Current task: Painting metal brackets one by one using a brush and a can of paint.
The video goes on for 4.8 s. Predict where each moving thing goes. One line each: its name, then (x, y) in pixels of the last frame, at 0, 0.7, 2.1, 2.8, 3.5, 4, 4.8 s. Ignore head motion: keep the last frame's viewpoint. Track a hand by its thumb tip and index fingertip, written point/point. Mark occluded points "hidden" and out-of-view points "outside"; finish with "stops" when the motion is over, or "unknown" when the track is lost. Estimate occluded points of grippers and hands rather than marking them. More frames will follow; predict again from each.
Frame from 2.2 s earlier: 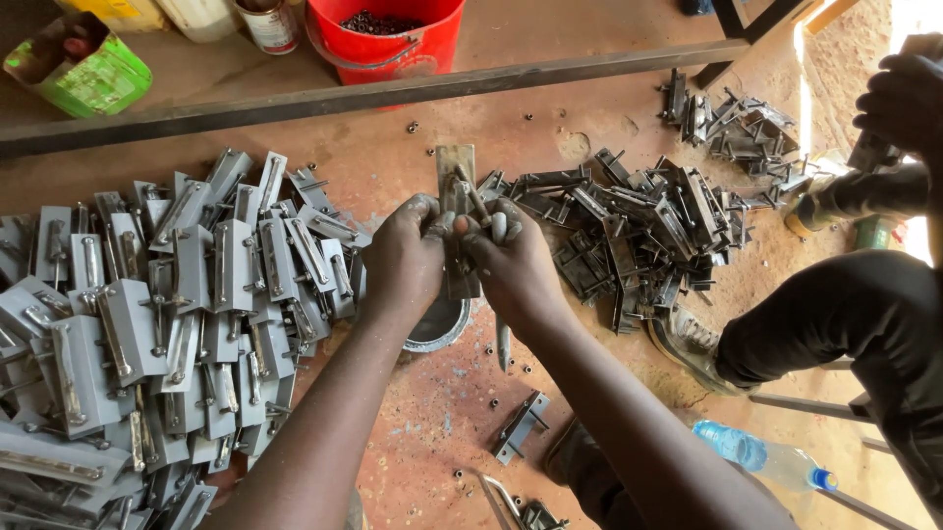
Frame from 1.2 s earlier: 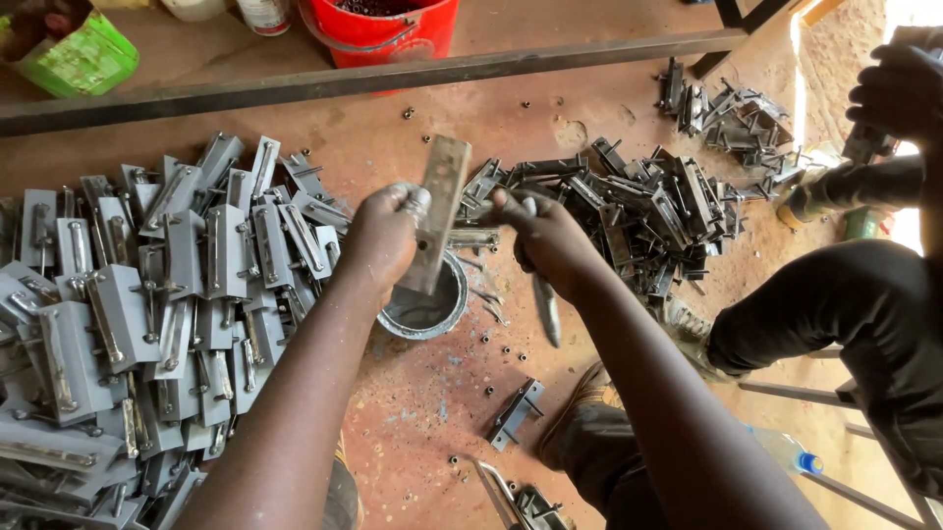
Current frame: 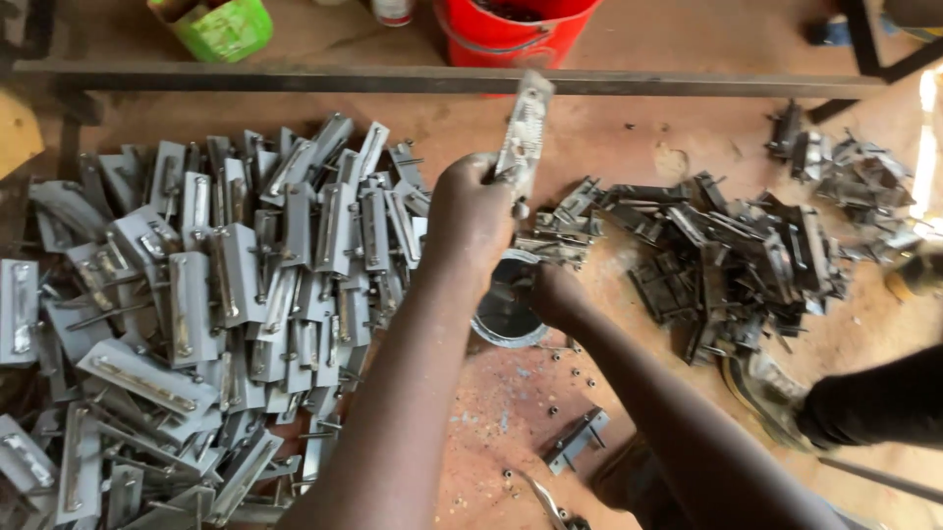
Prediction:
metal angle bracket with holes: (522, 140) (538, 104) (564, 208) (564, 205) (551, 195) (566, 193) (568, 194)
grey paint-covered brush: (528, 291) (540, 291) (610, 205) (634, 193) (715, 183) (716, 192) (636, 184)
left hand: (524, 175)/(517, 173) (495, 129)/(493, 134) (518, 169)/(504, 176) (522, 170)/(518, 189) (491, 164)/(498, 183) (501, 159)/(508, 180) (503, 177)/(507, 197)
right hand: (520, 287)/(518, 280) (554, 296)/(546, 278) (650, 207)/(642, 198) (673, 186)/(670, 188) (733, 167)/(729, 170) (737, 172)/(735, 176) (679, 178)/(667, 166)

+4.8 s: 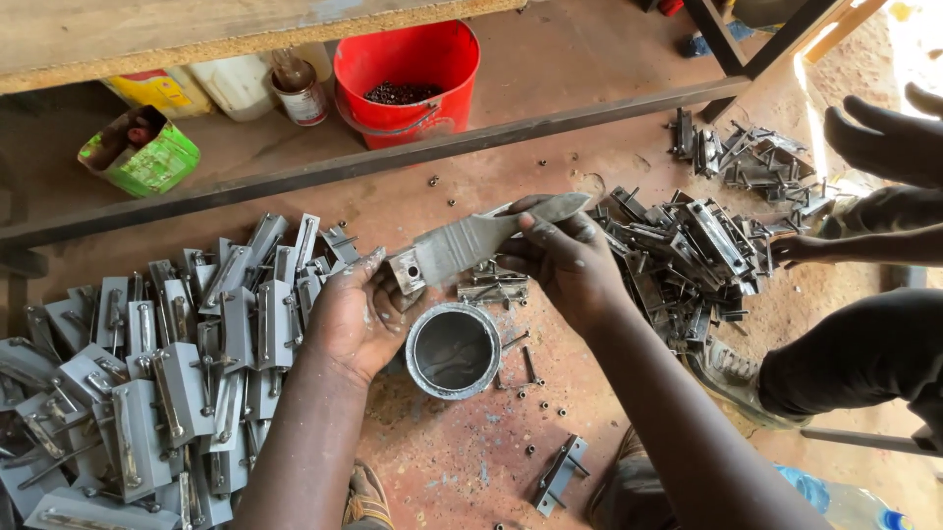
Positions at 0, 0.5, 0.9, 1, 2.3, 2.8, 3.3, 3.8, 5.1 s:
metal angle bracket with holes: (446, 252) (450, 252) (442, 246) (447, 258) (436, 242) (427, 253) (421, 249) (443, 252) (462, 266)
grey paint-covered brush: (494, 233) (498, 214) (487, 233) (483, 237) (497, 226) (512, 218) (557, 200) (490, 233) (500, 233)
left hand: (383, 251)/(391, 267) (392, 243)/(406, 254) (373, 252)/(386, 258) (388, 245)/(403, 256) (377, 253)/(379, 285) (359, 257)/(364, 284) (358, 249)/(374, 263) (382, 253)/(392, 277) (406, 255)/(408, 254)
right hand: (525, 221)/(517, 211) (525, 211)/(518, 200) (517, 223)/(510, 214) (507, 223)/(505, 214) (521, 218)/(514, 207) (534, 207)/(531, 194) (585, 183)/(587, 175) (520, 215)/(514, 205) (532, 209)/(528, 206)

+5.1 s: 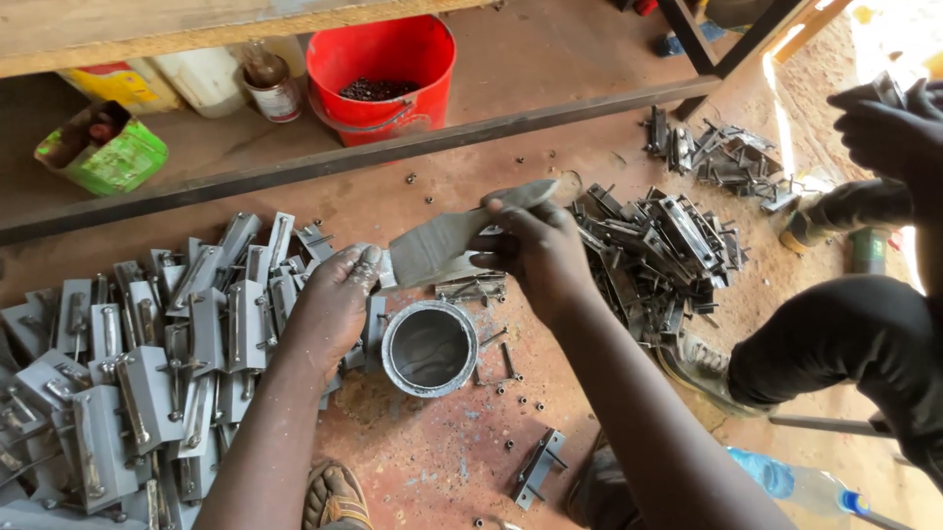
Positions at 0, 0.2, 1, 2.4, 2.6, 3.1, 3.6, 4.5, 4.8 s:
metal angle bracket with holes: (435, 262) (418, 260) (449, 320) (371, 238) (359, 258) (411, 265) (379, 242) (415, 244) (398, 249)
grey paint-covered brush: (471, 228) (529, 216) (455, 279) (498, 250) (496, 236) (456, 251) (513, 227) (464, 236) (491, 229)
left hand: (377, 252)/(380, 250) (366, 251)/(384, 253) (415, 288)/(416, 286) (347, 286)/(346, 285) (321, 272)/(315, 267) (351, 278)/(365, 282) (317, 258)/(337, 271) (358, 256)/(372, 273) (355, 264)/(367, 278)
right hand: (502, 204)/(499, 201) (536, 197)/(538, 193) (437, 291)/(432, 277) (487, 211)/(477, 225) (522, 192)/(491, 228) (452, 236)/(457, 251) (507, 218)/(509, 231) (472, 219)/(471, 234) (481, 231)/(480, 222)

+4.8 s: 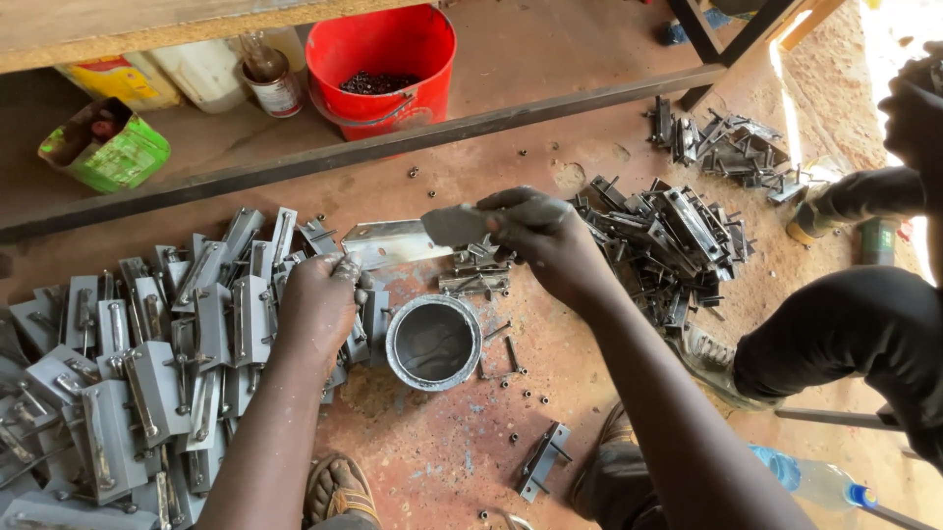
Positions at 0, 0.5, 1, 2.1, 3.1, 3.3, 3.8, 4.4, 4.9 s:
metal angle bracket with holes: (398, 243) (412, 253) (409, 246) (354, 216) (344, 231) (348, 243) (410, 253) (416, 260) (408, 251)
grey paint-covered brush: (491, 222) (436, 261) (477, 220) (428, 320) (468, 298) (476, 278) (474, 213) (448, 215) (429, 223)
left hand: (355, 258)/(368, 272) (377, 274)/(390, 290) (360, 265)/(378, 282) (311, 236)/(315, 241) (307, 240)/(305, 244) (307, 249)/(308, 244) (360, 259)/(353, 248) (379, 250)/(359, 243) (372, 248)/(360, 241)
right hand: (481, 224)/(480, 215) (414, 275)/(409, 253) (466, 222)/(459, 213) (424, 331)/(423, 317) (476, 278)/(473, 288) (505, 243)/(488, 267) (491, 218)/(490, 203) (452, 220)/(447, 221) (435, 222)/(433, 222)

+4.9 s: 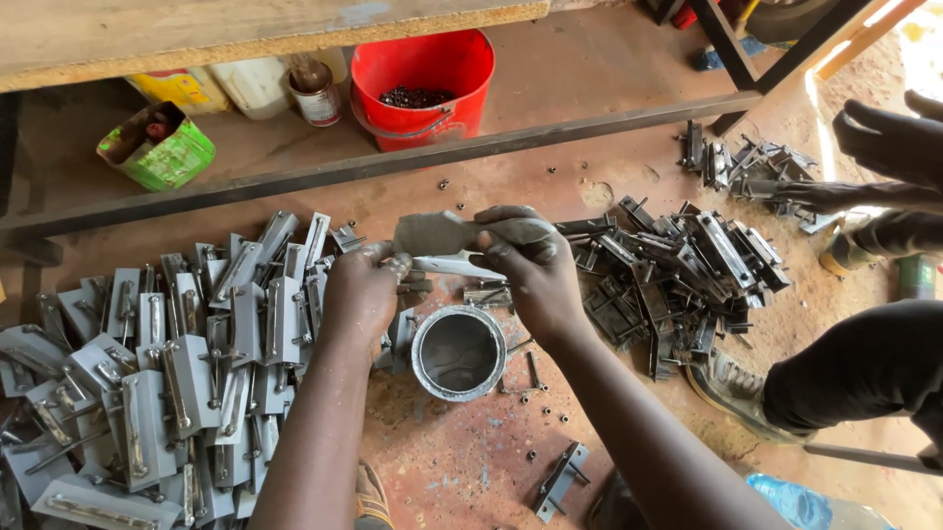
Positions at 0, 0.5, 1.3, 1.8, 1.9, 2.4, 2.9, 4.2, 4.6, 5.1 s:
metal angle bracket with holes: (446, 261) (437, 247) (411, 233) (417, 243) (421, 244) (411, 240) (422, 245) (426, 247) (459, 256) (443, 250)
grey paint-covered brush: (474, 234) (482, 229) (566, 200) (551, 204) (540, 216) (555, 208) (539, 205) (572, 215) (494, 239) (544, 227)
left hand: (413, 256)/(399, 248) (391, 254)/(381, 243) (358, 259)/(346, 242) (360, 266)/(349, 249) (363, 265)/(350, 247) (356, 263)/(347, 246) (366, 266)/(357, 247) (373, 258)/(360, 240) (406, 260)/(394, 237) (399, 255)/(383, 234)
right hand: (480, 233)/(477, 234) (493, 228)/(489, 224) (568, 205)/(564, 201) (560, 207)/(556, 207) (550, 214)/(548, 211) (564, 211)/(561, 213) (545, 207)/(541, 207) (577, 207)/(579, 202) (510, 221)/(510, 225) (546, 211)/(547, 214)

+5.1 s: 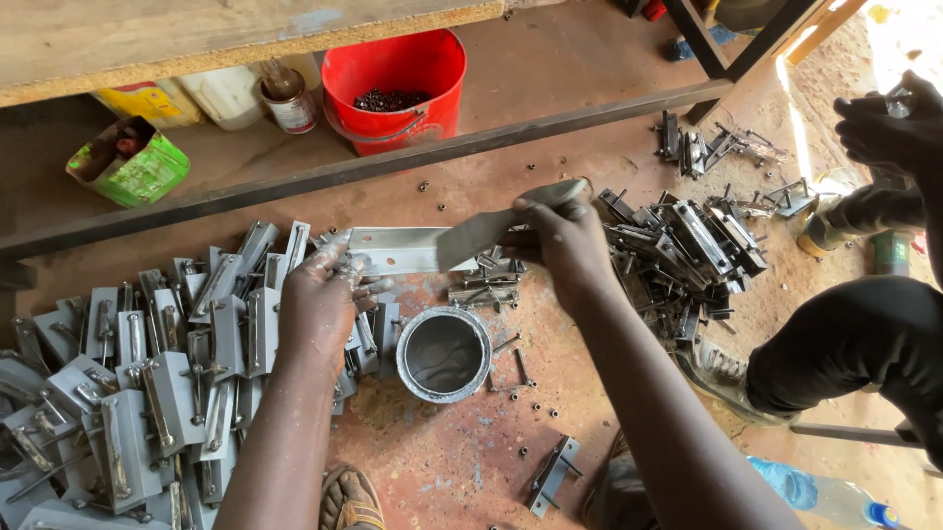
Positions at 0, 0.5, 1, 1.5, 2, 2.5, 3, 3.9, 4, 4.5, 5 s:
metal angle bracket with holes: (413, 250) (397, 240) (397, 231) (381, 232) (385, 230) (382, 230) (375, 227) (424, 256) (433, 257) (429, 257) (400, 245)
grey paint-covered brush: (511, 221) (524, 213) (498, 223) (519, 200) (527, 216) (530, 212) (524, 211) (436, 221) (449, 222) (467, 219) (504, 210)
left hand: (367, 258)/(351, 238) (343, 259)/(329, 240) (337, 254)/(329, 227) (318, 254)/(306, 232) (322, 253)/(309, 228) (317, 251)/(305, 227) (316, 251)/(304, 226) (374, 267)/(362, 248) (377, 267)/(364, 249) (370, 272)/(359, 252) (348, 271)/(337, 246)
right hand: (512, 205)/(514, 208) (523, 200)/(526, 203) (504, 207)/(507, 213) (528, 187)/(532, 189) (540, 195)/(542, 203) (537, 196)/(539, 200) (526, 197)/(531, 200) (442, 224)/(443, 222) (452, 220)/(453, 217) (472, 217)/(473, 215) (507, 209)/(509, 200)

